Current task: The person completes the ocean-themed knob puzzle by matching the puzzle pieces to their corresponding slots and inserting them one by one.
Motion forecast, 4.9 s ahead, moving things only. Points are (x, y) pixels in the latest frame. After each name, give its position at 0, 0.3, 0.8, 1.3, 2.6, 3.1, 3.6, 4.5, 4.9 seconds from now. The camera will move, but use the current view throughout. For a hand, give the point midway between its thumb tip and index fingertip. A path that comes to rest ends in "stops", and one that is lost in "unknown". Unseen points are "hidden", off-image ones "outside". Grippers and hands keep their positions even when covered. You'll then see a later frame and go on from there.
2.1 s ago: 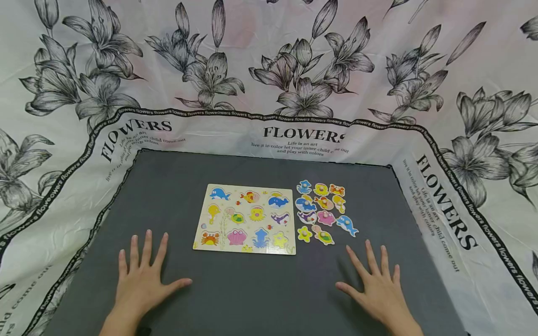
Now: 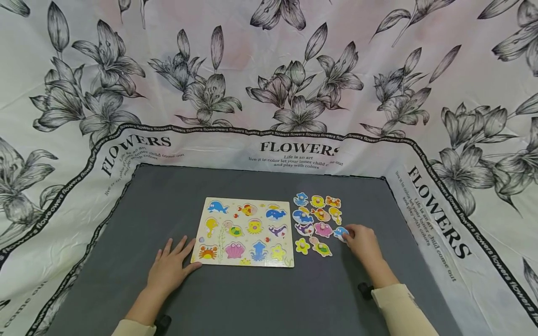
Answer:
blue dolphin puzzle piece: (341, 233) (340, 233) (339, 233) (340, 226) (315, 212) (303, 206) (296, 205) (280, 200) (271, 198)
right hand: (347, 230) (346, 232) (347, 232) (347, 223) (321, 210) (311, 206) (302, 204) (286, 201) (278, 197)

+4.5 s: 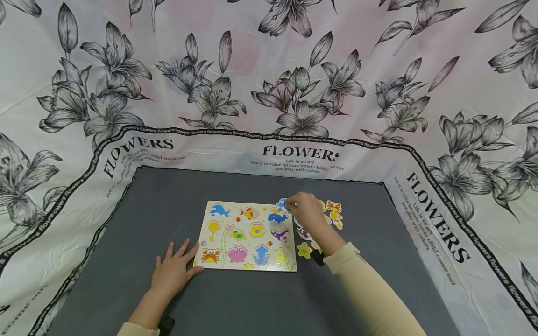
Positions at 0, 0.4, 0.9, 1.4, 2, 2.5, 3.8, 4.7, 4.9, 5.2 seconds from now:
blue dolphin puzzle piece: (283, 203) (275, 201) (265, 199) (254, 197) (243, 198) (233, 197) (216, 201) (213, 209) stops
right hand: (289, 204) (281, 201) (271, 199) (261, 197) (250, 197) (240, 196) (222, 199) (220, 204) stops

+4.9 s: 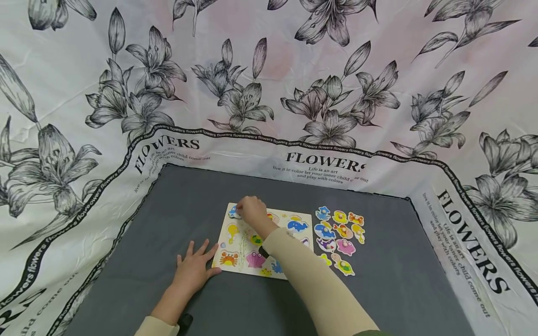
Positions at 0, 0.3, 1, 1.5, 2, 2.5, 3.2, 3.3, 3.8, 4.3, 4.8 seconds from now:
right hand: (241, 208) (241, 209) (240, 211) (239, 203) (242, 198) (251, 197) (264, 197) (266, 197) (271, 197) (280, 197) (289, 198)

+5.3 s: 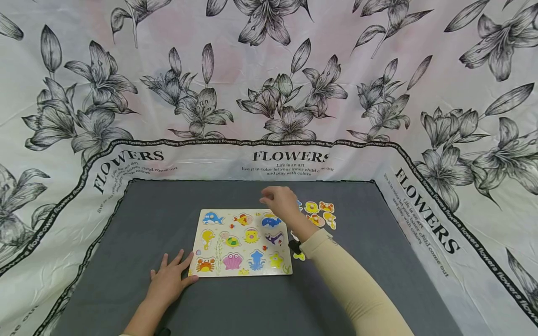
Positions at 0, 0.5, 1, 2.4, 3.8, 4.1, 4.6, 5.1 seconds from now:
orange and yellow fish puzzle piece: (317, 220) (317, 220) (317, 220) (317, 220) (314, 219) (313, 219) (313, 217) (308, 211)
right hand: (265, 196) (272, 196) (281, 196) (310, 202) (318, 216) (318, 216) (318, 213) (313, 209)

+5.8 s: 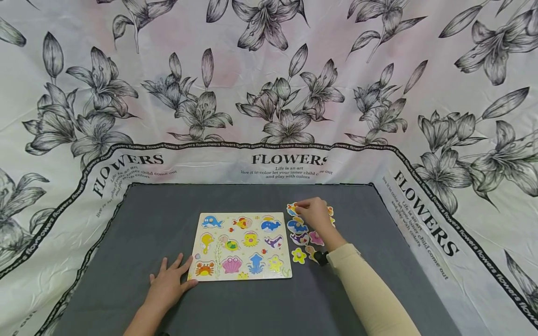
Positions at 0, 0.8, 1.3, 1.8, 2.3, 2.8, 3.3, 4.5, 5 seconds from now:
orange and yellow fish puzzle piece: (293, 209) (276, 206) (265, 205) (257, 205) (251, 207) (243, 208) (240, 212) (240, 222) (239, 223)
right hand: (299, 206) (282, 203) (271, 203) (264, 203) (256, 204) (250, 205) (245, 210) (244, 217) (244, 219)

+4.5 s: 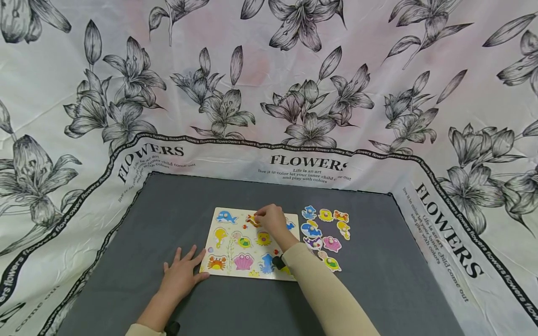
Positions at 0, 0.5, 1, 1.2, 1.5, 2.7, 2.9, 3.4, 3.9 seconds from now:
right hand: (259, 216) (259, 218) (258, 218) (258, 219) (258, 219) (264, 205) (266, 204) (274, 205) (279, 207)

